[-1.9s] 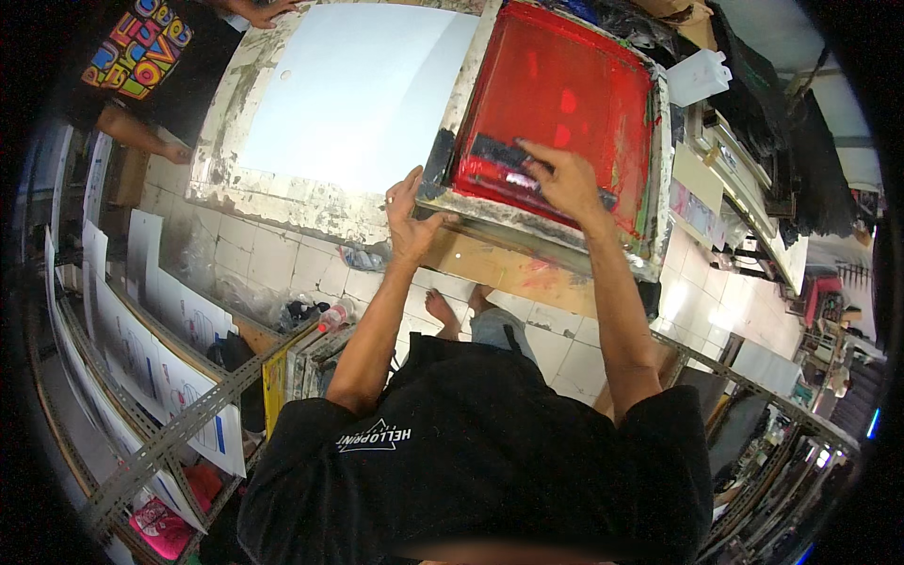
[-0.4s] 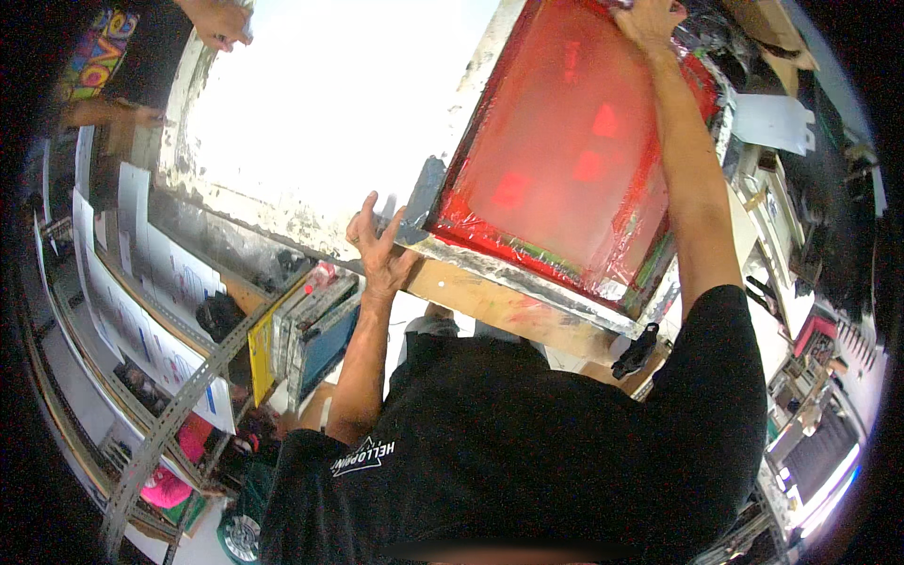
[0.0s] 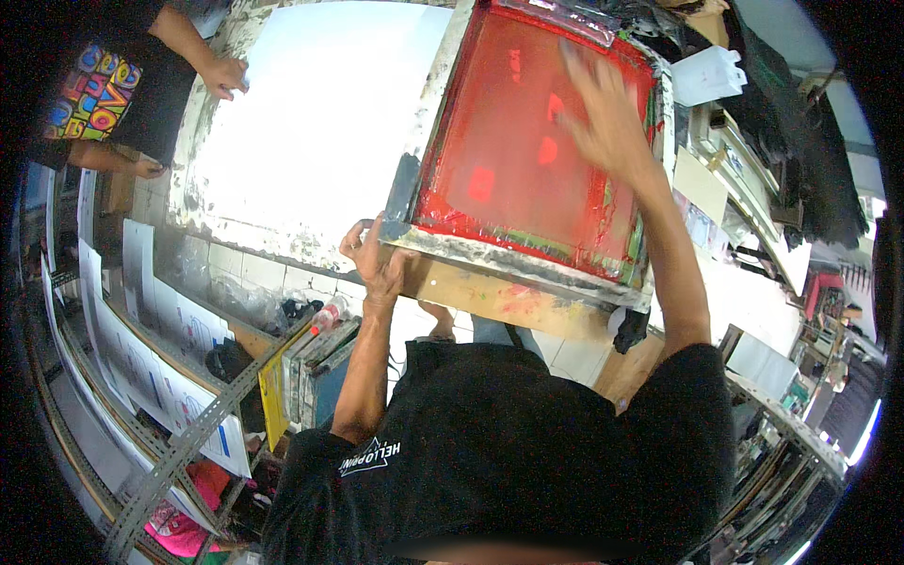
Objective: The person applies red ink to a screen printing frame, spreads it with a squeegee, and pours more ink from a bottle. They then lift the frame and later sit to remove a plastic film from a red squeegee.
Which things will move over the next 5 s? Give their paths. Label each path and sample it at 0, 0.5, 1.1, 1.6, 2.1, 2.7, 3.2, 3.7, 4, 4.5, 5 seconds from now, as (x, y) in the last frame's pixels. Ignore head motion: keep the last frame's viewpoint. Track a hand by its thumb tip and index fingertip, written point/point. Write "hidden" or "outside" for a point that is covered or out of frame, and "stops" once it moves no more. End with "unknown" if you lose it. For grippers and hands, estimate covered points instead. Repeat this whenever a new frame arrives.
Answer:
red-inked screen printing frame: (534, 141) (571, 21) outside (630, 12) (618, 31) (560, 61) (562, 142) (539, 124) (541, 128) (546, 139) (536, 138)
left hand: (419, 245)/(383, 216) (365, 96)/(310, 38) (353, 367)/(346, 366) (383, 357)/(376, 358) (361, 359)/(352, 360) (323, 266)/(308, 234) (346, 239)/(405, 216) (379, 223)/(408, 210) (386, 231)/(419, 220) (323, 355)/(334, 353) (388, 404)/(391, 406)
right hand: (560, 115)/(568, 48) (709, 162)/(739, 101) (748, 128)/(775, 85) (749, 110)/(770, 66) (715, 145)/(741, 98) (621, 226)/(656, 189) (638, 317)/(675, 310) (599, 300)/(604, 289) (654, 295)/(668, 287) (425, 263)/(421, 242) (414, 274)/(409, 262)

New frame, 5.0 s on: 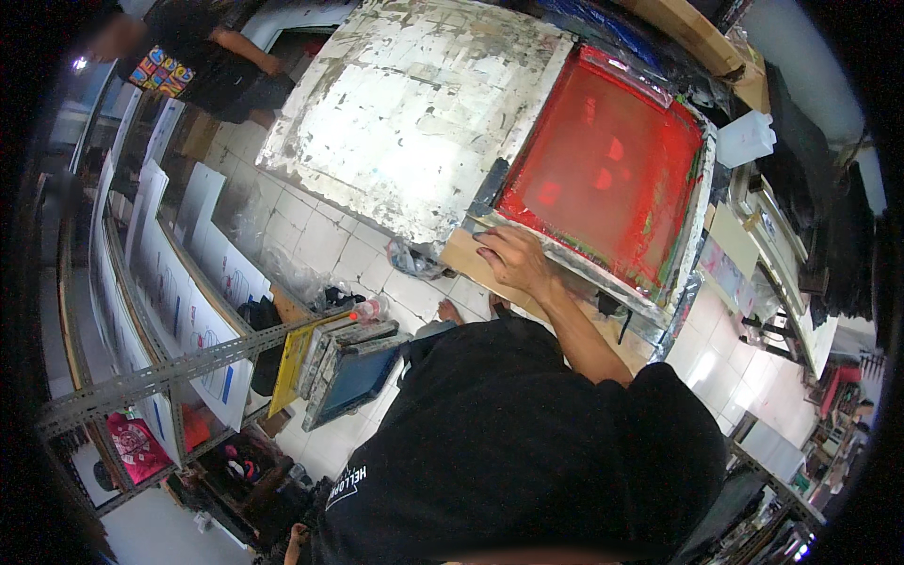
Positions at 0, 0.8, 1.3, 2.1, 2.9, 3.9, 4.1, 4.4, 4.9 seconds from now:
white plastic jug: (744, 138) (744, 138) (744, 138) (744, 138) (744, 139) (746, 148) (750, 165) stops
left hand: (403, 402)/(405, 406) (375, 178)/(346, 186) (383, 171)/(338, 188) (381, 176)/(335, 191) (386, 190)/(341, 199) (381, 180)/(338, 193) (382, 181)/(340, 193) (378, 184)/(337, 196) (365, 150)/(335, 167)
right hand: (483, 252)/(482, 240) (646, 348)/(655, 349) (647, 340)/(654, 344) (663, 358)/(667, 358) (750, 126)/(756, 133) (737, 147)/(765, 156) (751, 153)/(774, 178) (741, 154)/(764, 179) (729, 163)/(766, 177)

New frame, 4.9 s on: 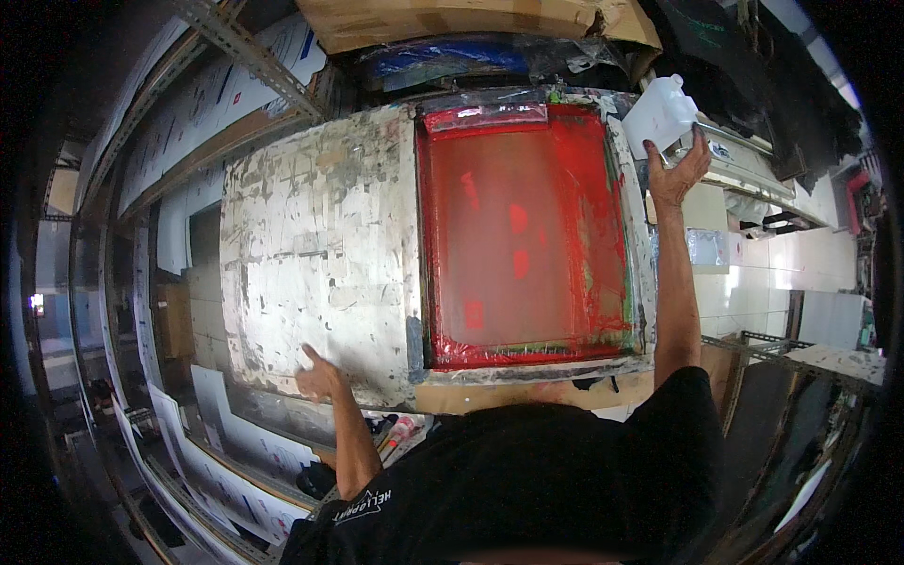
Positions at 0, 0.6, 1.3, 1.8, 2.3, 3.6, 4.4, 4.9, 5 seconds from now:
tape-wrapped squeegee: (486, 116) (495, 112) (546, 94) (529, 84) (536, 83) (542, 89) (508, 110) stops
left hand: (309, 341)/(297, 364) (499, 113)/(492, 87) (528, 98)/(522, 86) (514, 90)/(508, 77) (527, 80)/(520, 69) (533, 92)/(524, 72) (507, 108)/(510, 84) (443, 168)/(432, 135) (393, 227)/(376, 202)
right hand: (647, 140)/(695, 128) (622, 223)/(636, 186) (584, 92)/(586, 82) (567, 82)/(568, 79) (555, 97)/(563, 94) (571, 189)/(581, 163) (590, 249)/(612, 208) (605, 286)/(617, 231) (608, 295)/(616, 240)

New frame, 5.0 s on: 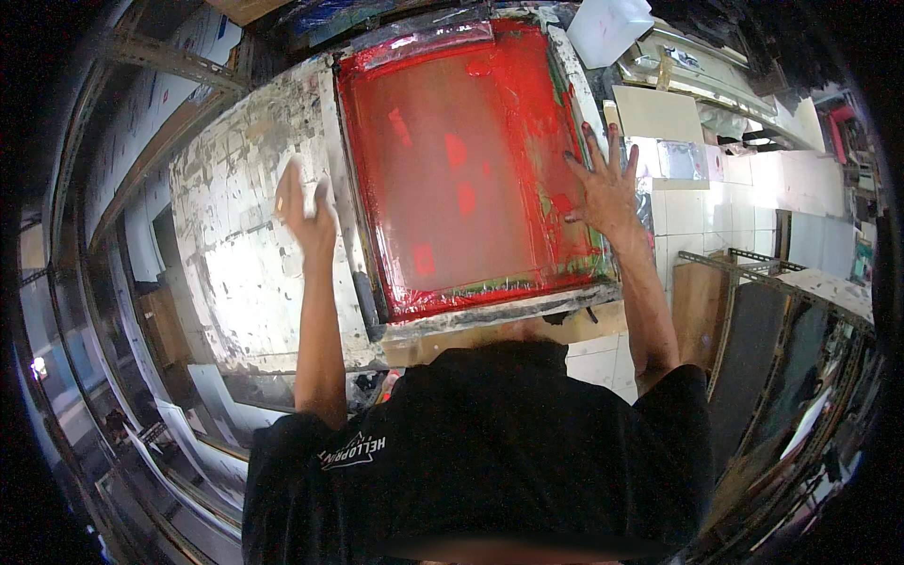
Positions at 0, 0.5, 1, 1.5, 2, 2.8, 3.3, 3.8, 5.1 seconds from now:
white plastic jug: (609, 25) (616, 24) (592, 81) (655, 155) (653, 185) (616, 109) (624, 173) (594, 271) (601, 259)
left hand: (322, 184)/(297, 163) (309, 321)/(287, 331) (316, 310)/(290, 324) (315, 305)/(289, 319) (314, 303)/(288, 317) unknown
right hand: (571, 218)/(571, 158) (601, 25)/(655, 21) (577, 91)/(556, 35) (630, 162)/(608, 117) (625, 178)/(621, 150) (590, 100)/(593, 80) (599, 164)/(597, 140) (573, 253)/(569, 235) (597, 222)/(603, 171)

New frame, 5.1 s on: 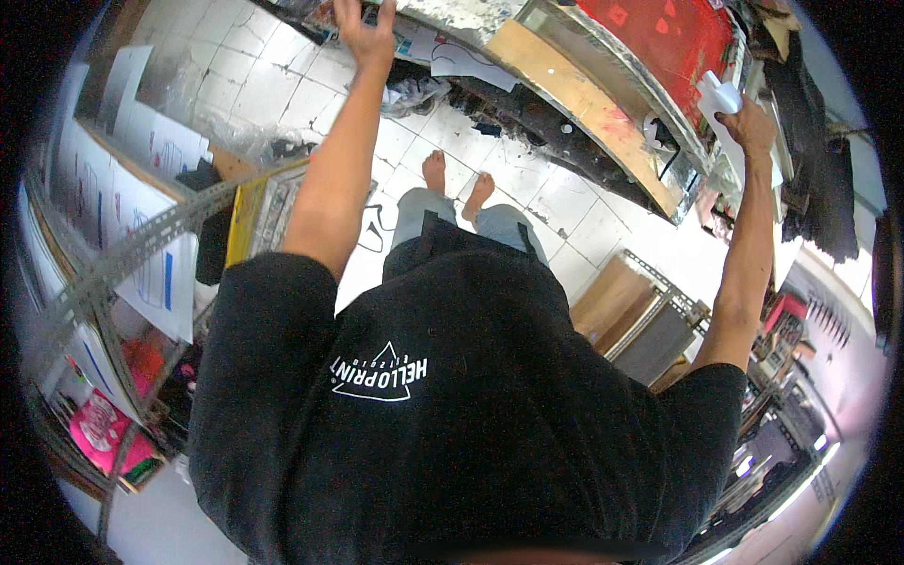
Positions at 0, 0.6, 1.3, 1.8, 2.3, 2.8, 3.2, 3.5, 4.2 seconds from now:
white plastic jug: (725, 124) (724, 118) (730, 181) stops
small ink-stained rag: hidden hidden hidden hidden hidden (628, 108) (633, 56) outside outside
left hand: (390, 7)/outside (404, 287)/(398, 298) (398, 258)/(376, 260) (400, 279)/(378, 285) (374, 259)/(348, 256) (334, 20)/(299, 10) outside stops
right hand: (717, 113)/(736, 97) (709, 99)/(733, 89) (723, 166)/(744, 179) (600, 200)/(610, 188) (537, 110)/(541, 102) (628, 117)/(635, 105) (637, 55)/(633, 47) outside outside

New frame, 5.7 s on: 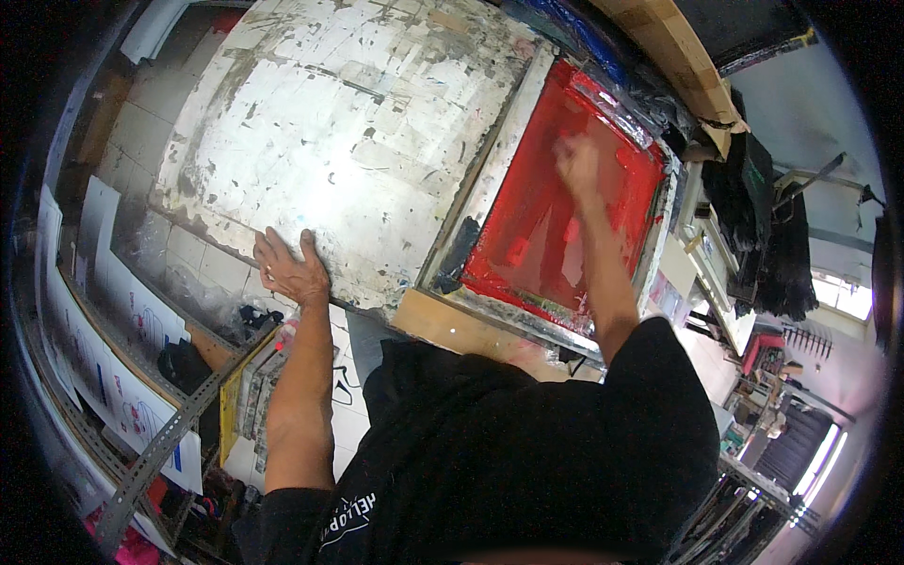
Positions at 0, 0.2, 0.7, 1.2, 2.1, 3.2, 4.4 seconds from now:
small ink-stained rag: (561, 150) (502, 262) (516, 258) (527, 276) (505, 247) (621, 208) (623, 222)
right hand: (558, 153)/(559, 149) (525, 255)/(517, 250) (538, 257)/(534, 254) (547, 267)/(543, 262) (526, 249)/(524, 242) (609, 216)/(609, 211) (619, 229)/(622, 225)

